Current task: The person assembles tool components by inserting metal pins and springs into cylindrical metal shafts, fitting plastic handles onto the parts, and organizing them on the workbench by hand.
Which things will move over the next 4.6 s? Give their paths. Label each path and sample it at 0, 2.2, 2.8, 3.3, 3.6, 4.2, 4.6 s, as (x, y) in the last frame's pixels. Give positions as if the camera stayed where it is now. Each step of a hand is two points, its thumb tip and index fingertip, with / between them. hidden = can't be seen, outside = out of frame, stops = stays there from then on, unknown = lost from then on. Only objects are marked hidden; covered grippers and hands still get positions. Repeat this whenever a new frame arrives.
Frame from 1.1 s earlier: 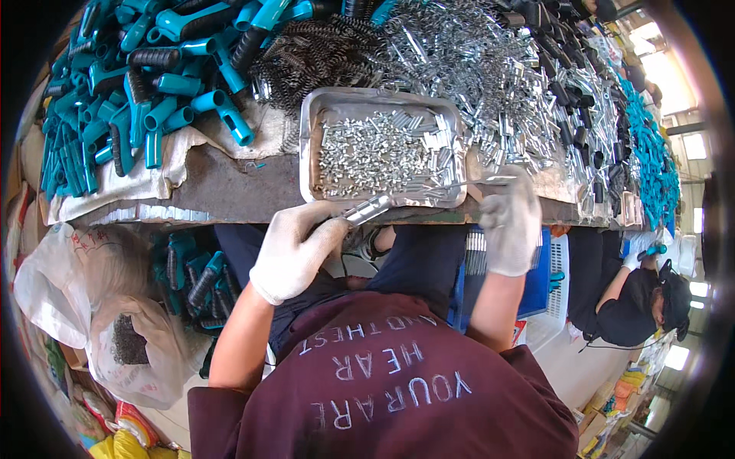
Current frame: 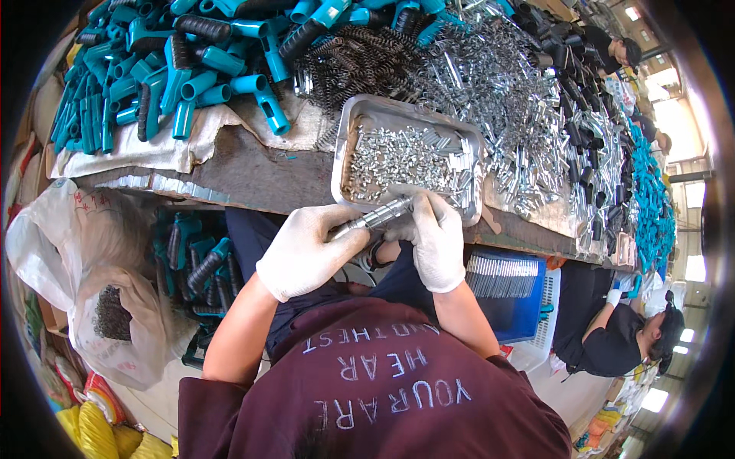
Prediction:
cylindrical metal shaft: (377, 217) hidden hidden hidden (452, 217) (455, 214) (441, 271)
teal slotted plastic sleeve: hidden (411, 232) (373, 183) (405, 186) (412, 192) (504, 206) (454, 206)
left hand: (362, 232)/(357, 240) (406, 247)/(411, 243) (367, 205)/(363, 183) (402, 208)/(397, 188) (407, 216)/(398, 181) (437, 180)/(426, 174) (403, 170)/(400, 164)
right hand: (416, 195)/(391, 190) (433, 212)/(415, 214) (442, 170)/(443, 167) (418, 195)/(425, 189) (420, 199)/(428, 192) (518, 207)/(495, 188) (471, 206)/(444, 193)

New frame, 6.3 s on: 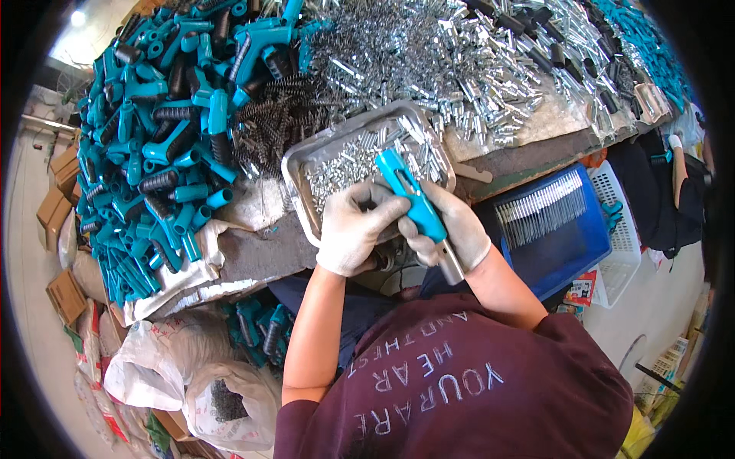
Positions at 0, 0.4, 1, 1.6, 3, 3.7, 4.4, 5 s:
cylindrical metal shaft: (450, 264) (440, 280) (503, 164) (551, 129) hidden hidden hidden hidden
teal slotted plastic sleeve: (411, 196) (407, 204) (529, 114) (571, 89) (375, 241) (380, 217) (378, 216) (364, 217)
black grip sleeve: hidden hidden hidden hidden (330, 202) (360, 193) (361, 195) (354, 212)
left hand: (401, 202)/(395, 207) (402, 203)/(400, 208) (364, 203)/(366, 195) (296, 218)/(296, 207) (331, 224)/(291, 187) (267, 207)/(265, 197) (224, 181)/(221, 180) (291, 203)/(295, 195)
right hand: (426, 179)/(404, 204) (425, 185)/(397, 227) (541, 112)/(520, 113) (571, 85)/(564, 87) (384, 243)/(378, 247) (367, 194)/(373, 212) (365, 203)/(367, 211) (358, 226)/(356, 206)

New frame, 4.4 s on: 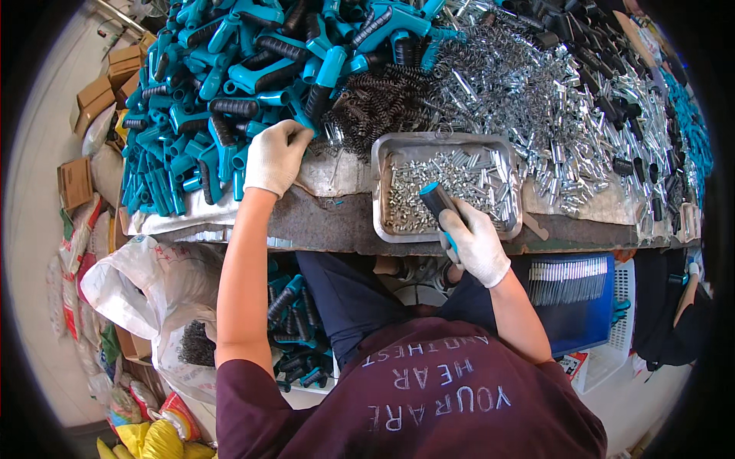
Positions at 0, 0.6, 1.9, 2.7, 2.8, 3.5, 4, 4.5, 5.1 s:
teal slotted plastic sleeve: (447, 229) (437, 226) (468, 253) (504, 282) (484, 318) (486, 276) (501, 293) (497, 283) (556, 270)
black grip sleeve: (439, 204) (429, 217) (448, 239) (492, 246) (460, 292) (477, 236) (493, 266) (491, 247) (570, 251)
teal and black pistol handle: hidden hidden (383, 196) (456, 168) (417, 226) (445, 186) (481, 200) (506, 169) (607, 206)
left hand: (305, 134)/(301, 131) (385, 185)/(389, 179) (392, 193)/(368, 196) (402, 137)/(431, 124) (421, 124)/(456, 121) (467, 131)/(485, 140) (468, 122)/(476, 135) (519, 189)/(499, 134) (600, 192)/(600, 157)
right hand: (442, 213)/(437, 220) (431, 232)/(430, 212) (443, 254)/(454, 222) (499, 247)/(465, 253) (475, 298)/(441, 309) (481, 251)/(469, 259) (514, 264)/(461, 272) (495, 259)/(479, 269) (539, 279)/(530, 278)

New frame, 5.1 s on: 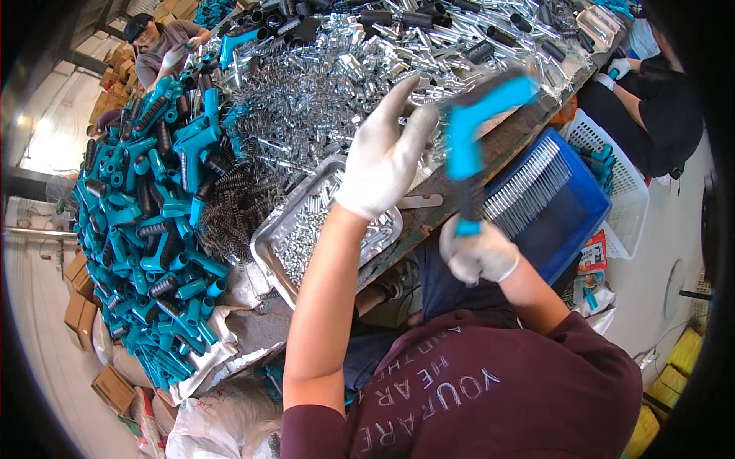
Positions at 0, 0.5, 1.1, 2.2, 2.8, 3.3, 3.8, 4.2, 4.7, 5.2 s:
cylindrical metal shaft: hidden (481, 177) (418, 231) (378, 276) (383, 269) (385, 269) (405, 300) (401, 299) (380, 291) hidden
teal slotted plastic sleeve: (467, 226) (520, 193) (468, 216) (418, 259) (423, 252) (426, 248) (412, 268) (413, 286) (395, 284) hidden
black grip sleeve: (469, 196) (557, 209) (512, 204) (454, 242) (456, 234) (460, 230) (431, 215) (441, 258) (410, 279) hidden
teal and black pistol handle: (473, 118) (592, 233) (550, 200) (490, 237) (490, 232) (497, 225) (459, 129) (504, 201) (440, 268) (401, 280)
threaded metal nozzle: hidden hidden (371, 245) (350, 289) (337, 298) (335, 302) (394, 316) (395, 304) hidden hidden
left hand: (437, 126)/(417, 87) (428, 139)/(427, 128) (374, 257)/(369, 242) (351, 314)/(345, 275) (346, 307)/(321, 258) (335, 302)/(322, 266) (416, 323)/(411, 311) (403, 297)/(403, 277) (379, 291)/(376, 284) (368, 284)/(365, 279)
right hand: (451, 252)/(448, 254) (517, 179)/(484, 163) (427, 237)/(415, 213) (386, 277)/(375, 258) (388, 271)/(377, 255) (392, 263)/(382, 255) (380, 300)/(387, 296) (385, 306)/(392, 301) (420, 291)/(420, 275) (399, 291)/(404, 275)

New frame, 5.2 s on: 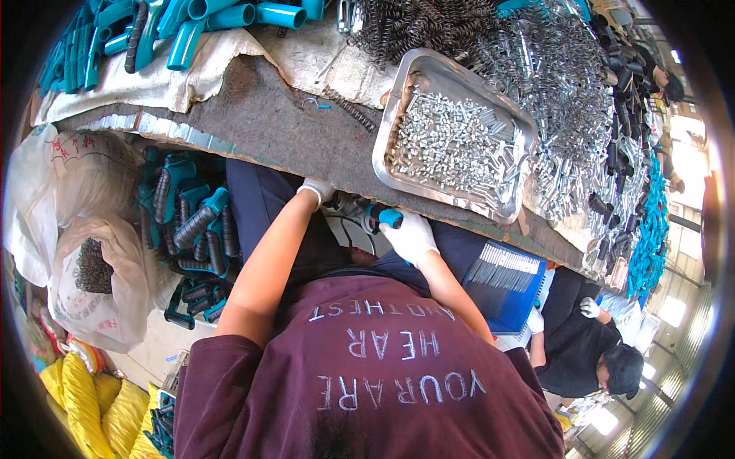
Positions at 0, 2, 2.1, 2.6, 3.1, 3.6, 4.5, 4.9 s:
teal and black pistol handle: (389, 218) hidden hidden hidden hidden hidden hidden (365, 307)
right hand: (382, 225)/(392, 216) (371, 210)/(366, 208) (357, 217)/(362, 213) (374, 193)/(381, 192) (363, 200)/(375, 198) (345, 221)/(347, 216) (361, 225)/(355, 224) (390, 186)/(387, 188)

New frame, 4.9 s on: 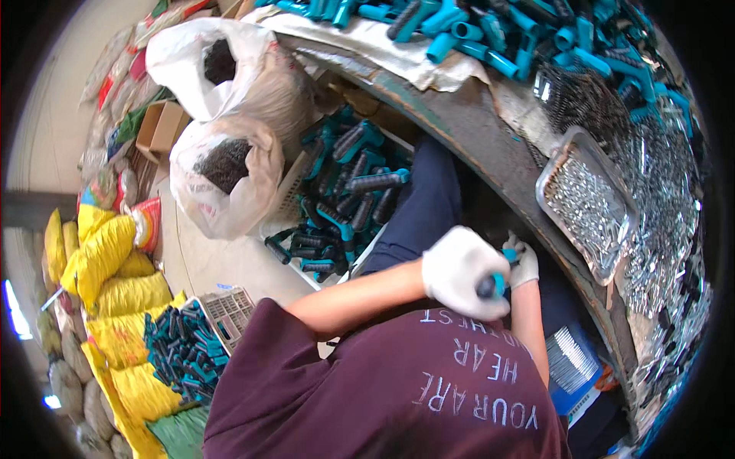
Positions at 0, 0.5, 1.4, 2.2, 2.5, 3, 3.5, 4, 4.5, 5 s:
dark coil spring: hidden hidden (502, 152) (521, 143) (527, 143) (523, 145) (584, 242) hidden hidden hidden
long metal pin: hidden hidden hidden hidden hidden hidden (602, 268) (600, 263) (579, 240) (524, 140)
left hand: (494, 297)/(487, 274) (303, 186)/(285, 187) (497, 128)/(490, 149) (510, 140)/(497, 149) (515, 142)/(503, 152) (514, 145)/(499, 150) (569, 249)/(578, 234) (578, 269)/(569, 279) (570, 237)/(602, 220) (519, 151)/(514, 158)
right hand: (515, 241)/(513, 241) (534, 275)/(522, 264) (644, 314)/(638, 301) (667, 317)/(665, 319) (689, 327)/(685, 330) (681, 313)/(680, 314) (601, 259)/(604, 254) (616, 256)/(588, 222) (580, 251)/(566, 254) (666, 257)/(667, 264)

